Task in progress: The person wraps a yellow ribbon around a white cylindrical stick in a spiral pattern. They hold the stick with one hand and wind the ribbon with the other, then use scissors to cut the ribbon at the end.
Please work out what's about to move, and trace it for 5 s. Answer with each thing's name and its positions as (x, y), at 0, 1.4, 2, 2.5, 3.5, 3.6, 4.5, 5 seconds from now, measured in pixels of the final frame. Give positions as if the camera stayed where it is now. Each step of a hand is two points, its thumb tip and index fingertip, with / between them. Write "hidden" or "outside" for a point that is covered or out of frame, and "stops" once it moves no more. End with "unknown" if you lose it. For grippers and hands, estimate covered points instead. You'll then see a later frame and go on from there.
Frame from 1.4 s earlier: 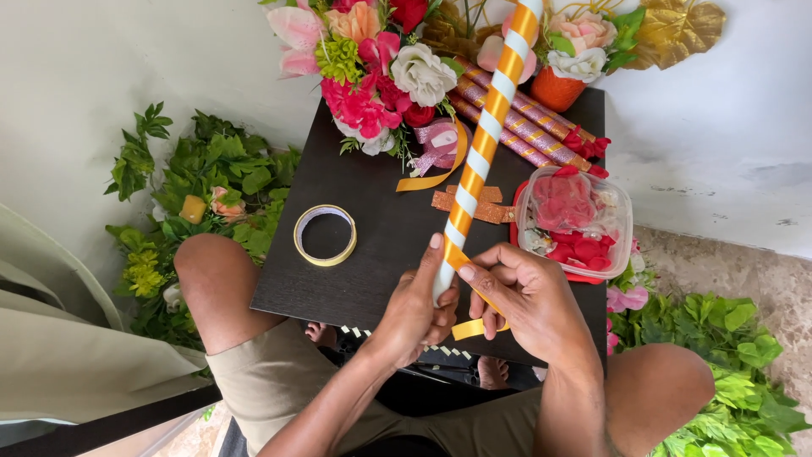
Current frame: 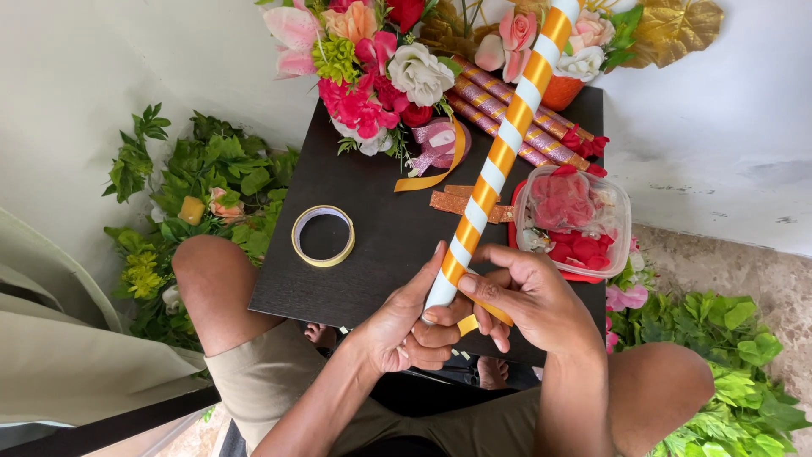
white cylindrical stick: (502, 155) (493, 149) (479, 151) (480, 154) (494, 165) (496, 162) (475, 151) (469, 149)
yellow satin ribbon: (486, 196) (488, 156) (468, 187) (467, 187) (495, 161) (496, 162) (471, 156) (467, 154)
left hand: (432, 248)/(428, 316) (443, 247)/(454, 307) (428, 235)/(438, 299) (422, 235)/(427, 299) (442, 239)/(468, 313) (437, 245)/(465, 305) (424, 236)/(439, 297) (409, 228)/(426, 296)
right hand: (461, 287)/(453, 280) (459, 268)/(450, 263) (455, 277)/(452, 292) (455, 276)/(452, 287) (460, 280)/(455, 291) (457, 277)/(454, 287) (452, 277)/(447, 283) (451, 279)/(449, 287)

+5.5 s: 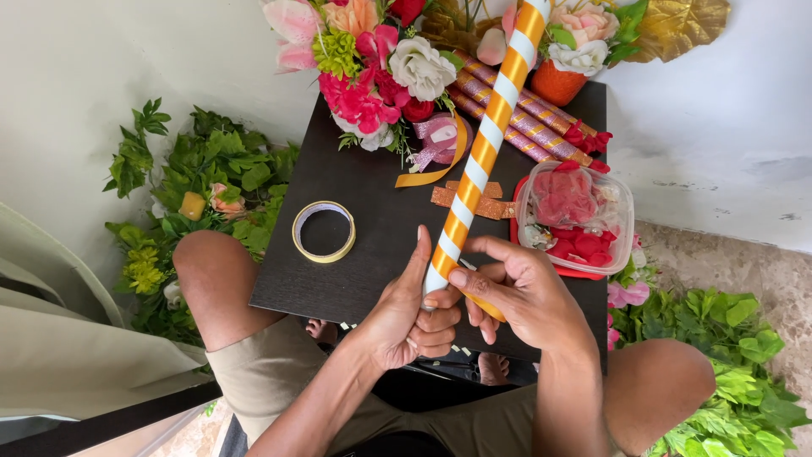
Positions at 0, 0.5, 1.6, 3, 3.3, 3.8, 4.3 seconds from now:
white cylindrical stick: (486, 147) (482, 163) (427, 176) (384, 219) (384, 225) (384, 227) (348, 216)
yellow satin ribbon: (482, 155) (480, 169) (427, 191) (390, 233) (390, 237) (390, 237) (356, 221)
left hand: (414, 230)/(428, 300) (428, 245)/(454, 325) (438, 289)/(437, 274) (423, 310)/(424, 300) (431, 306)/(427, 296) (443, 308)/(436, 293) (447, 304)/(437, 286)
right hand: (454, 277)/(447, 262) (459, 293)/(448, 284) (440, 305)/(429, 300) (431, 319)/(425, 322) (434, 317)/(428, 322) (438, 320)/(443, 323) (496, 339)/(471, 334)

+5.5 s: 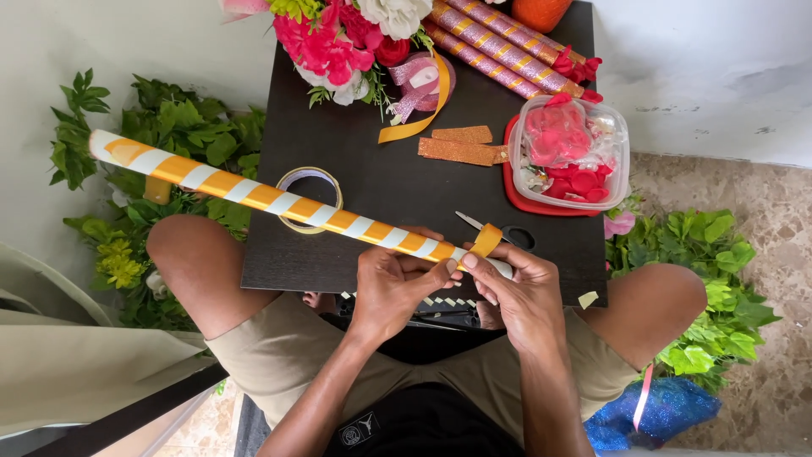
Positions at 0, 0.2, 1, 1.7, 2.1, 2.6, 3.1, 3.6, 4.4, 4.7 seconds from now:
white cylindrical stick: (299, 208) (311, 219) (319, 221) (299, 230) (316, 225) (301, 228) (307, 221) (322, 187) (301, 198) (317, 207)
yellow satin ribbon: (306, 209) (306, 217) (339, 227) (302, 231) (312, 224) (306, 229) (312, 222) (322, 187) (322, 204) (326, 210)
left hand: (458, 269)/(446, 244) (440, 241)/(442, 239) (439, 231)/(449, 236) (442, 247)/(442, 237) (447, 240)/(449, 239) (448, 259)/(448, 242) (453, 242)/(452, 222) (455, 228)/(449, 219) (452, 250)/(453, 224) (452, 228)/(452, 227)
right hand: (462, 265)/(464, 257) (458, 265)/(464, 254) (469, 263)/(475, 253) (471, 257)/(473, 245) (474, 262)/(480, 251) (480, 255)/(480, 255) (482, 260)/(487, 239) (481, 260)/(488, 241) (488, 263)/(489, 240) (490, 266)/(496, 242)

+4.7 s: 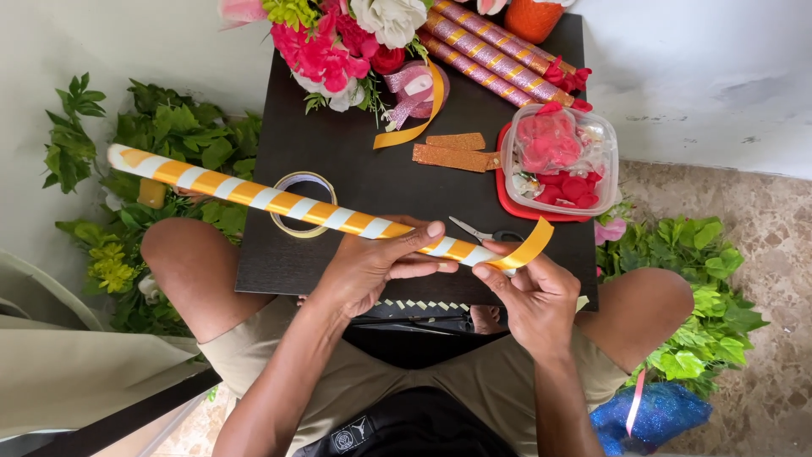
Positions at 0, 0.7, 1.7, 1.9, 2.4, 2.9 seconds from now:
white cylindrical stick: (312, 211) (290, 194) (361, 185) (377, 189) (398, 200) (392, 202)
yellow satin ribbon: (321, 213) (314, 204) (368, 189) (380, 191) (401, 203) (400, 208)
left hand: (446, 232)/(446, 231) (441, 254)/(441, 231) (451, 235)/(439, 217) (454, 244)/(442, 225) (462, 245)/(465, 250) (462, 267)/(453, 283)
right hand: (483, 270)/(489, 246) (486, 265)/(480, 245) (484, 286)/(487, 266) (488, 296)/(488, 276) (493, 297)/(494, 277) (491, 286)/(487, 278)

